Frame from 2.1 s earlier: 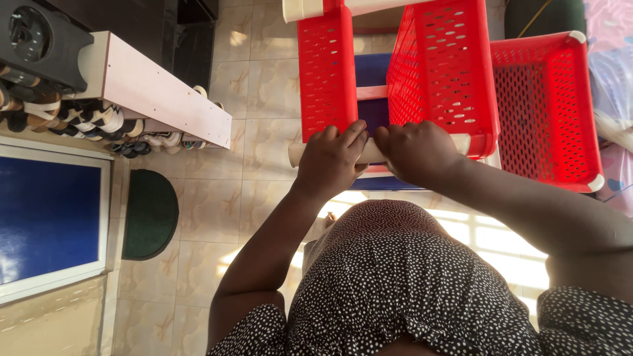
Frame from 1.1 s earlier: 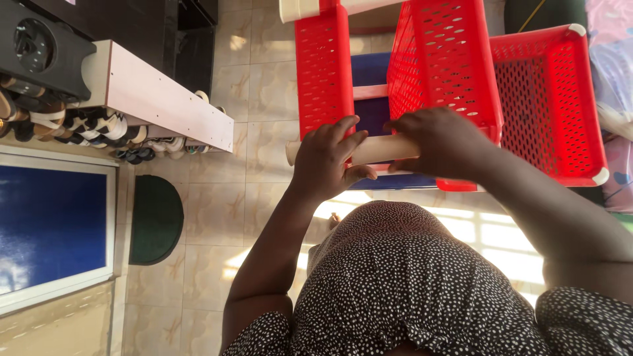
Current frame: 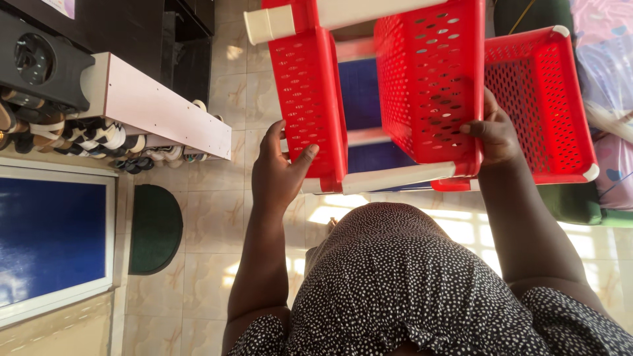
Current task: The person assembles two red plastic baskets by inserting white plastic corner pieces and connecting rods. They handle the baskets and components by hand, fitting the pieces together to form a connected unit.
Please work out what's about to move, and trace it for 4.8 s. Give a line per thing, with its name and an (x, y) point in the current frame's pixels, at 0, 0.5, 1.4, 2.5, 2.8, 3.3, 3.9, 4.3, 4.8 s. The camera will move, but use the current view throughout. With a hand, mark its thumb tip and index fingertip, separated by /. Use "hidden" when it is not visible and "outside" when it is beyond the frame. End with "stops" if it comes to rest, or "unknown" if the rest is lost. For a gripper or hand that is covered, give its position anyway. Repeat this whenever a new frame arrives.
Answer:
shallow red plastic basket: (307, 97) (311, 102) (319, 106) (317, 106) (322, 117) (322, 105) (333, 107) (337, 106) (339, 112)
deep red plastic basket: (430, 84) (434, 89) (439, 97) (451, 97) (465, 105) (465, 105) (442, 113) (445, 118) (432, 112)
white plastic connecting rod: (396, 177) (394, 189) (397, 205) (391, 203) (400, 200) (401, 203) (396, 210) (391, 213) (378, 152)
white plastic connecting rod: (381, 8) (391, 54) (399, 86) (407, 96) (417, 93) (421, 110) (408, 153) (409, 185) (404, 210)
white plastic connecting rod: (356, 47) (356, 19) hidden hidden hidden hidden (384, 22) (390, 28) (390, 24)
white plastic connecting rod: (367, 136) (364, 111) hidden hidden hidden hidden (380, 102) (385, 100) (382, 86)
left hand: (317, 146)/(282, 120) (331, 147)/(267, 119) (382, 112)/(368, 72) (342, 105)/(343, 70) (366, 137)/(358, 84) (343, 114)/(346, 95) (340, 122)/(292, 85) (325, 137)/(306, 105) (333, 144)/(327, 125)
right hand: (462, 132)/(457, 81) (453, 162)/(447, 116) (393, 117)/(393, 74) (408, 100)/(414, 81) (418, 107)/(424, 89) (419, 122)/(421, 97) (454, 114)/(481, 82) (464, 71)/(464, 48) (437, 90)/(429, 64)

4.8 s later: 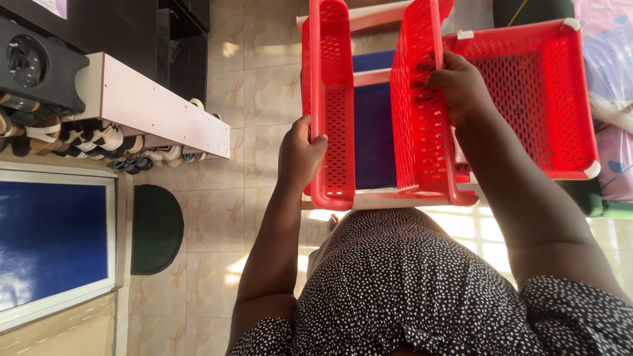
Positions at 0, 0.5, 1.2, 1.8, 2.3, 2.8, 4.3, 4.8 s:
shallow red plastic basket: (329, 104) (314, 80) (324, 81) (315, 69) (313, 69) (313, 73) (310, 75) (307, 72)
deep red plastic basket: (423, 102) (423, 71) (443, 82) (434, 80) (431, 73) (434, 75) (440, 83) (433, 82)
white plastic connecting rod: (370, 143) (358, 91) (370, 79) (364, 80) (360, 82) (361, 82) (363, 80) (362, 75)
white plastic connecting rod: (398, 201) (372, 153) (375, 157) (377, 157) (369, 159) (369, 159) (377, 157) (367, 155)
white plastic connecting rod: (378, 13) (393, 66) (407, 116) (403, 117) (397, 118) (398, 118) (406, 116) (391, 128)
white plastic connecting rod: (372, 76) hidden hidden hidden hidden hidden hidden outside
left hand: (324, 136)/(318, 118) (327, 148)/(316, 141) (367, 169)/(339, 152) (365, 154)/(349, 106) (345, 146)/(342, 107) (342, 146)/(329, 99) (349, 147)/(329, 108) (349, 162)/(326, 113)
right hand: (428, 79)/(420, 53) (435, 68)/(445, 47) (422, 169)/(423, 157) (434, 150)/(455, 112) (380, 127)/(374, 112) (381, 128)/(376, 113) (414, 77)/(428, 22) (451, 62)/(443, 31)

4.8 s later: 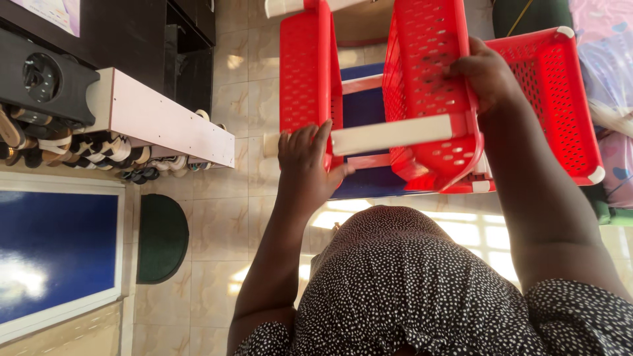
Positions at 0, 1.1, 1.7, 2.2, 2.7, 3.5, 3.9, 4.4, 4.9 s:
shallow red plastic basket: (309, 81) (301, 85) (310, 85) (308, 85) (302, 92) (300, 90) (348, 98) (367, 117) (368, 119)
deep red plastic basket: (432, 89) (420, 70) (418, 83) (416, 82) (459, 96) (470, 92) (507, 80) (485, 85) (451, 90)
white plastic connecting rod: (369, 161) (353, 52) (353, 52) (352, 53) (374, 44) (366, 136) (370, 101) (353, 102) (333, 121)
white plastic connecting rod: (392, 134) (384, 170) (401, 178) (382, 179) (404, 177) (402, 171) (401, 167) (424, 172) hidden
white plastic connecting rod: (344, 3) (380, 96) (402, 159) (389, 161) (388, 161) (387, 157) (320, 130) (311, 150) (319, 179)
left hand: (351, 168)/(327, 121) (343, 159)/(334, 161) (392, 178)/(386, 147) (372, 173)/(362, 154) (356, 178)/(347, 163) (352, 174)/(343, 157) (319, 147)/(308, 140) (330, 163)/(321, 154) (338, 179)/(325, 168)
right hand: (449, 70)/(441, 40) (431, 141)/(433, 127) (431, 170)/(445, 131) (387, 177)/(376, 142) (495, 72)/(546, 45) (543, 85)/(535, 82) (617, 83)/(609, 66) (590, 93)/(566, 76) (549, 101)/(524, 86)

